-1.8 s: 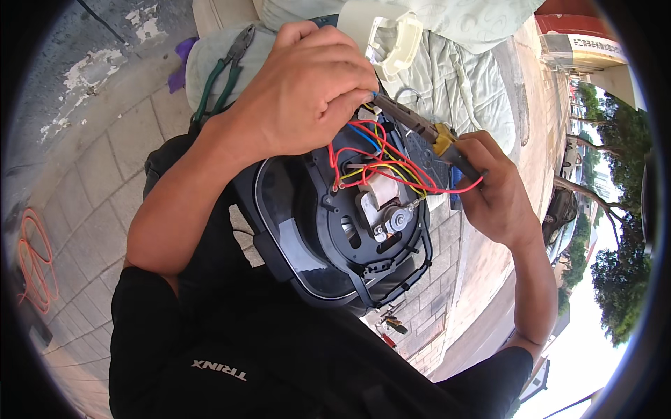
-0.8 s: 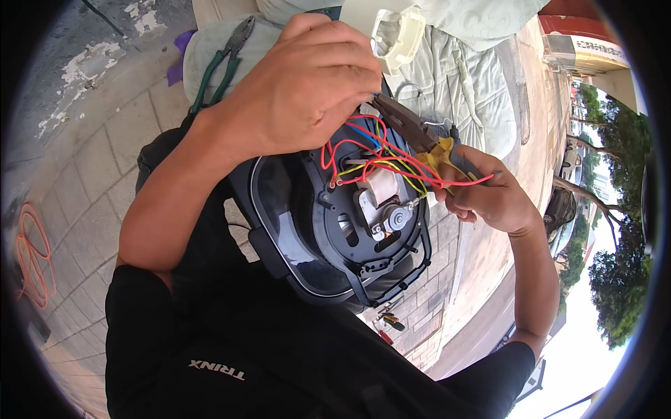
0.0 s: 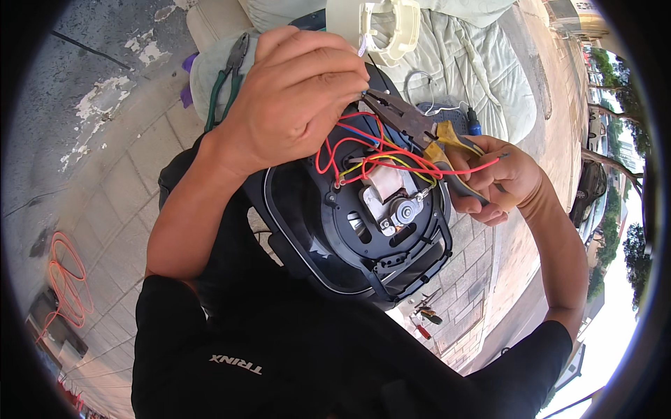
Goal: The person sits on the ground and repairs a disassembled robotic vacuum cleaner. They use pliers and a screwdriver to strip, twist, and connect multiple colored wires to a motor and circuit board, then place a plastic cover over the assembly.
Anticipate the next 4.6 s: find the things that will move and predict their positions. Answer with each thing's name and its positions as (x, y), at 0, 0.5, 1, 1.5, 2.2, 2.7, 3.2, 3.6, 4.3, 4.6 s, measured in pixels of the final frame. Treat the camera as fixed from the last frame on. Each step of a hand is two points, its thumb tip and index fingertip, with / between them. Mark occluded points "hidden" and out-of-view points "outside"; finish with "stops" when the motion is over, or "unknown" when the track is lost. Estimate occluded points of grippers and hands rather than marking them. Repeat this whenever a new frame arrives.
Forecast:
yellow-handled long-nose pliers: (434, 139) (457, 110) (445, 101) (441, 100) (444, 102) (446, 100) (443, 110) (438, 123) (438, 133) (439, 138)
right hand: (475, 180)/(467, 172) (491, 154)/(476, 120) (489, 130)/(464, 107) (497, 122)/(465, 105) (499, 124)/(468, 106) (499, 122)/(469, 104) (480, 141)/(469, 122) (477, 166)/(463, 143) (475, 186)/(451, 160) (471, 186)/(444, 160)

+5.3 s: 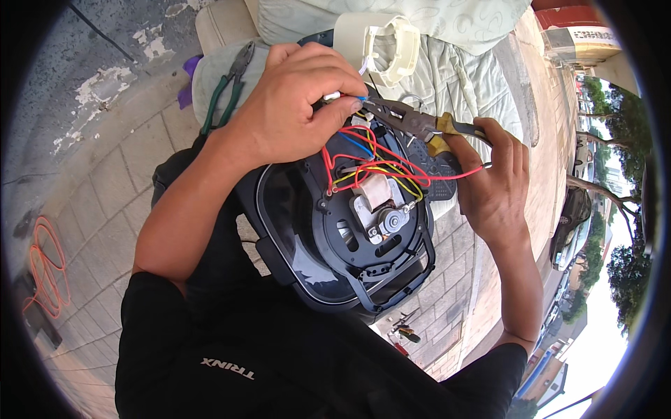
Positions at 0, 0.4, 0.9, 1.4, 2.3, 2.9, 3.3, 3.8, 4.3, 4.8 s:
yellow-handled long-nose pliers: (433, 130) (434, 129) (434, 131) (429, 138) (425, 150) (437, 131) (435, 126) (434, 129) (428, 135) (424, 148)
right hand: (470, 158)/(452, 136) (480, 154)/(454, 134) (469, 163)/(463, 146) (458, 180)/(452, 166) (461, 203)/(462, 190) (463, 167)/(454, 135) (470, 154)/(457, 133) (471, 152)/(460, 138) (458, 174)/(450, 161) (457, 198)/(456, 196)

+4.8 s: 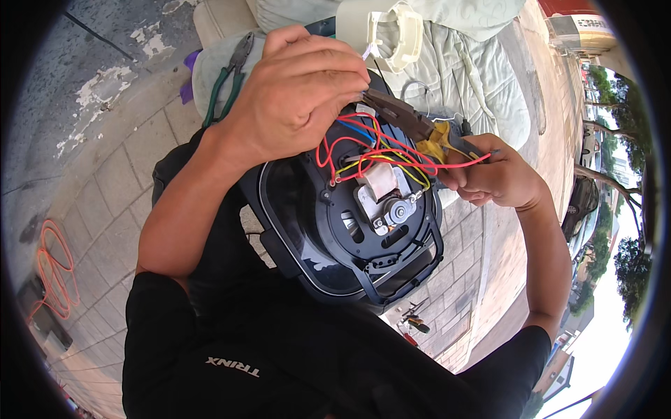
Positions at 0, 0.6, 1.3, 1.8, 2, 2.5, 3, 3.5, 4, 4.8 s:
yellow-handled long-nose pliers: (430, 134) (439, 140) (440, 111) (437, 113) (436, 115) (430, 128) (427, 133) (438, 122) (440, 112) (436, 116)
right hand: (465, 185)/(464, 183) (466, 186)/(446, 174) (482, 137)/(461, 113) (475, 142)/(461, 122) (465, 144)/(459, 128) (466, 179)/(446, 166) (469, 185)/(454, 170) (467, 168)/(452, 137) (481, 138)/(461, 115) (464, 146)/(459, 128)

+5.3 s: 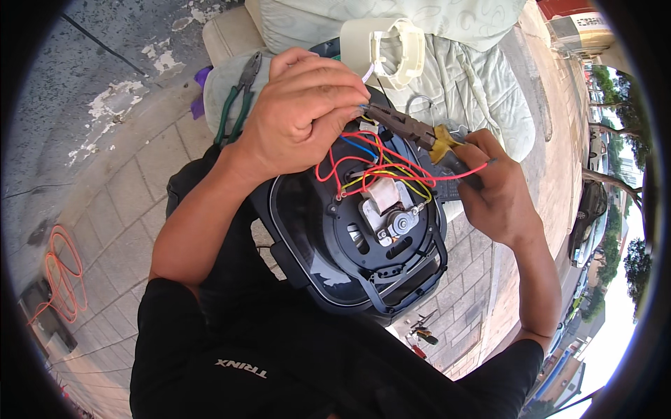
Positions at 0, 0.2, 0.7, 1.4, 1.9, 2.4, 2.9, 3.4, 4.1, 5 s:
yellow-handled long-nose pliers: (433, 138) (431, 142) (425, 145) (446, 144) (447, 176) hidden hidden hidden hidden (430, 179)
bundle of colored wires: (361, 154) (360, 154) (358, 153) (355, 152) (357, 151) (360, 153) (362, 153) (364, 153) (365, 156) (304, 129)
left hand: (348, 108)/(358, 102) (347, 107)/(357, 102) (347, 108)/(357, 99) (346, 110)/(354, 99) (340, 109)/(348, 96) (342, 112)/(351, 100) (344, 113)/(353, 97) (343, 115)/(352, 99) (346, 119)/(354, 104) (308, 88)/(315, 78)
right hand: (465, 180)/(454, 160) (472, 187)/(449, 171) (462, 196)/(453, 190) (476, 189)/(462, 183) (451, 202)/(449, 193) (406, 125)/(405, 107) (375, 118)/(378, 108) (373, 119)/(379, 105) (386, 117)/(382, 106) (451, 187)/(453, 181)

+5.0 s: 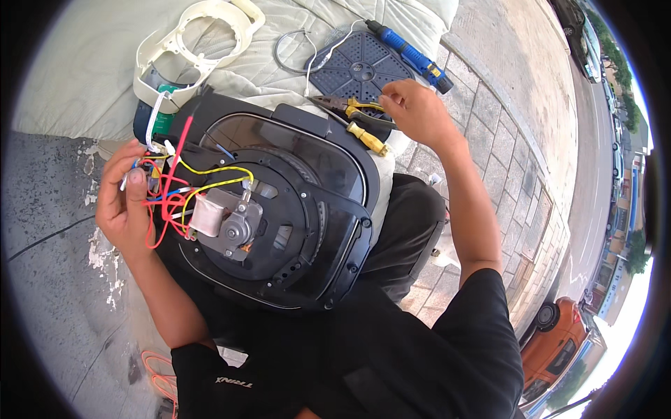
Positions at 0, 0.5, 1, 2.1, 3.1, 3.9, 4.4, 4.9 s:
yellow-handled long-nose pliers: (354, 107) (357, 112) (354, 133) (360, 140) stops
bundle of colored wires: (168, 194) (143, 205) (139, 215) (140, 217) (171, 198) (189, 181) stops
black perforated tray: (360, 71) (360, 71) (360, 71) (364, 60) (365, 58) (359, 73) stops
left hand: (141, 170)/(142, 156) (127, 180)/(129, 168) (119, 190)/(121, 175) (117, 194)/(118, 176) (150, 170)/(148, 162) (154, 161)/(154, 149) stops
right hand: (381, 99)/(384, 89) (380, 134)/(377, 114) (382, 153)/(373, 138) (402, 63)/(394, 67) (387, 95)/(393, 91) (444, 145)/(436, 129) (436, 140)/(422, 118) (435, 134)/(420, 113)

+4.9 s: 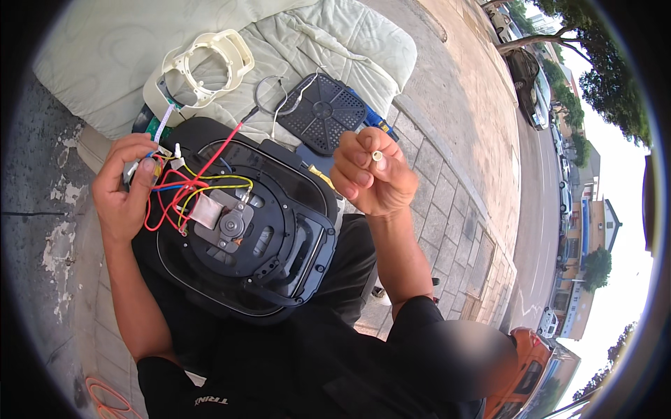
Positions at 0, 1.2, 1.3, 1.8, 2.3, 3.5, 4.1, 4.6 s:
bundle of colored wires: (174, 188) (192, 181) (189, 181) (185, 182) (192, 179) (197, 179) (194, 175) (195, 171)
small white wire cap: (377, 157) (181, 116) (182, 119) (177, 128) (175, 132) hidden hidden hidden
left hand: (145, 162)/(148, 154) (165, 153)/(163, 144) (164, 151)/(163, 144) (163, 150)/(159, 144) (167, 151)/(161, 143) (171, 162)/(173, 141) (156, 136)/(160, 126) (154, 146)/(157, 138)
right hand: (381, 162)/(372, 147) (181, 113)/(190, 108) (182, 117)/(191, 116) (177, 128)/(182, 125) (178, 133)/(182, 130) (170, 140)/(186, 144) (180, 134)/(189, 138) (179, 133)/(189, 135)

